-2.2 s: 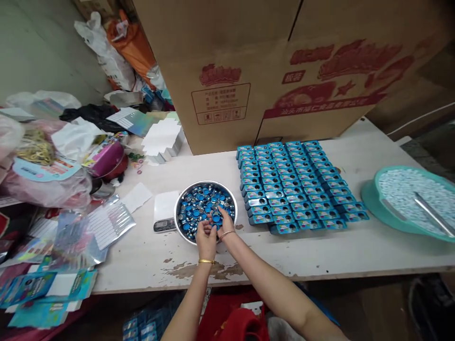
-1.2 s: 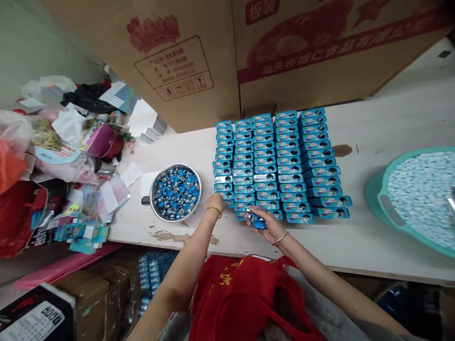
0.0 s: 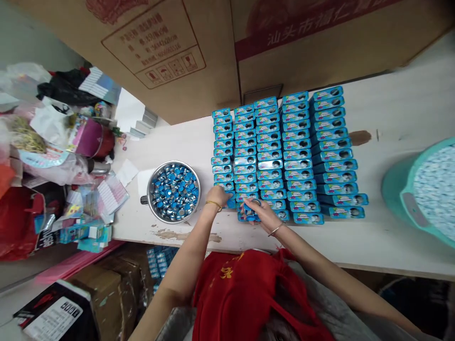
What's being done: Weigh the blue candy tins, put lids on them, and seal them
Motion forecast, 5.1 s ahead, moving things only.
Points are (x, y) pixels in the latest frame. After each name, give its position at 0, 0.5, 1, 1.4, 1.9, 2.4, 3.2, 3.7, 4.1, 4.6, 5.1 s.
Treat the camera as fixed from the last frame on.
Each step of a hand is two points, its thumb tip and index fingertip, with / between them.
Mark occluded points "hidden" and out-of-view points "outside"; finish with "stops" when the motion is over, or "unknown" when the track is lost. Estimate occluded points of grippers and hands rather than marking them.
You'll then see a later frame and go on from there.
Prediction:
first handful of blue metal lids: (250, 211) (248, 209) (247, 209) (245, 209) (242, 206) (250, 196) (257, 188) (248, 186) (245, 179) (241, 176) (239, 171)
left hand: (233, 195)/(228, 200) (244, 199)/(241, 195) (227, 185)/(225, 185) (231, 183)/(224, 187) (237, 201)/(237, 199) (229, 176)/(222, 178) (224, 169)/(223, 168) (228, 167)/(222, 170) (233, 171)/(233, 171) (224, 159)/(217, 162) (228, 155)/(228, 156)
right hand: (244, 199)/(244, 206) (245, 193)/(247, 200) (239, 196)/(238, 200) (233, 206)/(234, 203) (228, 208)/(234, 200) (245, 189)/(243, 187) (255, 175)/(249, 177) (248, 171)/(243, 175) (249, 161)/(245, 170) (242, 159)/(240, 168) (240, 151)/(233, 163)

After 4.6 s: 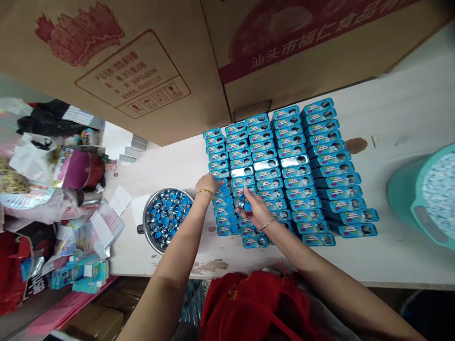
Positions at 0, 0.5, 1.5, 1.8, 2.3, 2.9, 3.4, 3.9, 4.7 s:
first handful of blue metal lids: (245, 205) (241, 199) (241, 188) (246, 189) (246, 187) (241, 178) (243, 176) (241, 176) (237, 174)
left hand: (223, 181)/(216, 185) (227, 180)/(228, 181) (243, 187)/(236, 184) (218, 164)/(219, 163) (231, 166)/(227, 163) (220, 153)/(219, 157) (224, 154)/(219, 158) (217, 148)/(216, 149) (226, 155)/(227, 155)
right hand: (243, 187)/(242, 195) (240, 179)/(234, 190) (234, 190)/(234, 181) (237, 178)/(239, 181) (240, 171)/(243, 176) (240, 163)/(236, 172) (242, 159)/(239, 167) (242, 155)/(234, 167) (238, 148)/(226, 164)

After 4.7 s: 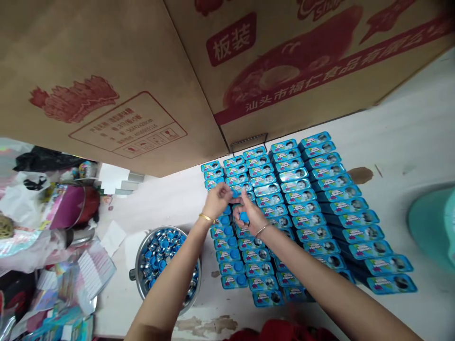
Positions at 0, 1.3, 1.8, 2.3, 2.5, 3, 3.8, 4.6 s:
first handful of blue metal lids: (244, 217) (243, 206) (242, 197) hidden hidden hidden hidden hidden
left hand: (229, 192)/(230, 192) (211, 168)/(212, 167) (216, 165)/(211, 166) (233, 171)/(237, 172) (234, 157)/(233, 158) (236, 168)/(230, 168) (166, 323)/(175, 323) (171, 300)/(171, 298)
right hand: (242, 188)/(230, 203) (249, 178)/(236, 188) (264, 175)/(243, 176) (269, 165)/(247, 165) (270, 167)/(250, 167) (226, 217)/(227, 218) (172, 268)/(168, 264) (165, 271)/(167, 272)

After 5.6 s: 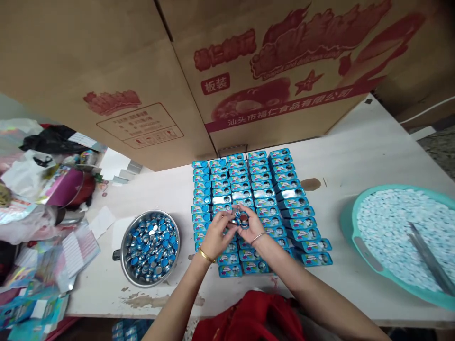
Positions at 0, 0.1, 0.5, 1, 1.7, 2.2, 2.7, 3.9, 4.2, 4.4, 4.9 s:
second handful of blue metal lids: (240, 219) (240, 214) (242, 205) (239, 198) (235, 200) (240, 194) (238, 199) (240, 206) (238, 206) (237, 204) (243, 205)
left hand: (237, 227)/(237, 220) (235, 222)/(236, 220) (221, 187)/(218, 187) (225, 169)/(219, 169) (230, 177)/(230, 180) (223, 176)/(218, 175) (236, 193)/(237, 193) (238, 203)/(238, 200) (231, 195)/(231, 195) (233, 192)/(230, 194) (228, 190)/(222, 193)
right hand: (237, 204)/(233, 206) (237, 199)/(233, 202) (240, 192)/(236, 195) (233, 185)/(233, 195) (225, 190)/(227, 196) (237, 181)/(233, 191) (235, 182)/(231, 193) (238, 188)/(231, 201) (233, 191)/(231, 201) (233, 190)/(231, 198) (238, 194)/(236, 198)

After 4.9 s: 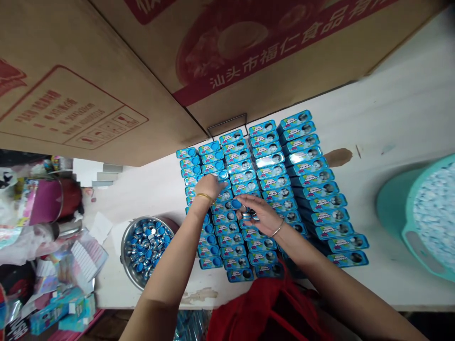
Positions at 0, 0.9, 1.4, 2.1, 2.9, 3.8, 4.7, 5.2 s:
second handful of blue metal lids: (247, 212) (251, 219) (252, 231) (253, 239) (251, 253) (256, 265) (262, 277) (272, 289)
left hand: (226, 184)/(219, 189) (226, 194)/(226, 192) (232, 194)/(227, 195) (228, 204)/(225, 205) (230, 223)/(231, 225) (240, 242)/(245, 240) (262, 264)/(257, 261) (240, 237)/(235, 235)
right hand: (238, 198)/(237, 201) (247, 204)/(242, 206) (248, 208)/(244, 215) (250, 220)/(249, 226) (246, 230)/(241, 236) (249, 240)/(247, 250) (252, 249)/(255, 265) (261, 262)/(255, 263)

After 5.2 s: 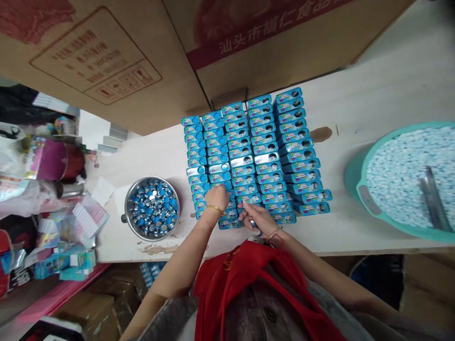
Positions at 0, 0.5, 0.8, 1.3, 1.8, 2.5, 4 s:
second handful of blue metal lids: (251, 222) (251, 232) (252, 240) (253, 229) (247, 236) (254, 234) (259, 236)
left hand: (230, 194)/(226, 194) (237, 204)/(236, 199) (232, 211)/(234, 211) (232, 201)/(225, 204) (241, 226)/(243, 229) (234, 212)/(229, 212) (260, 243)/(262, 231)
right hand: (244, 202)/(239, 208) (240, 208)/(241, 219) (238, 217)/(240, 227) (244, 213)/(243, 221) (239, 215)/(239, 230) (249, 213)/(245, 221) (271, 211)/(248, 222)

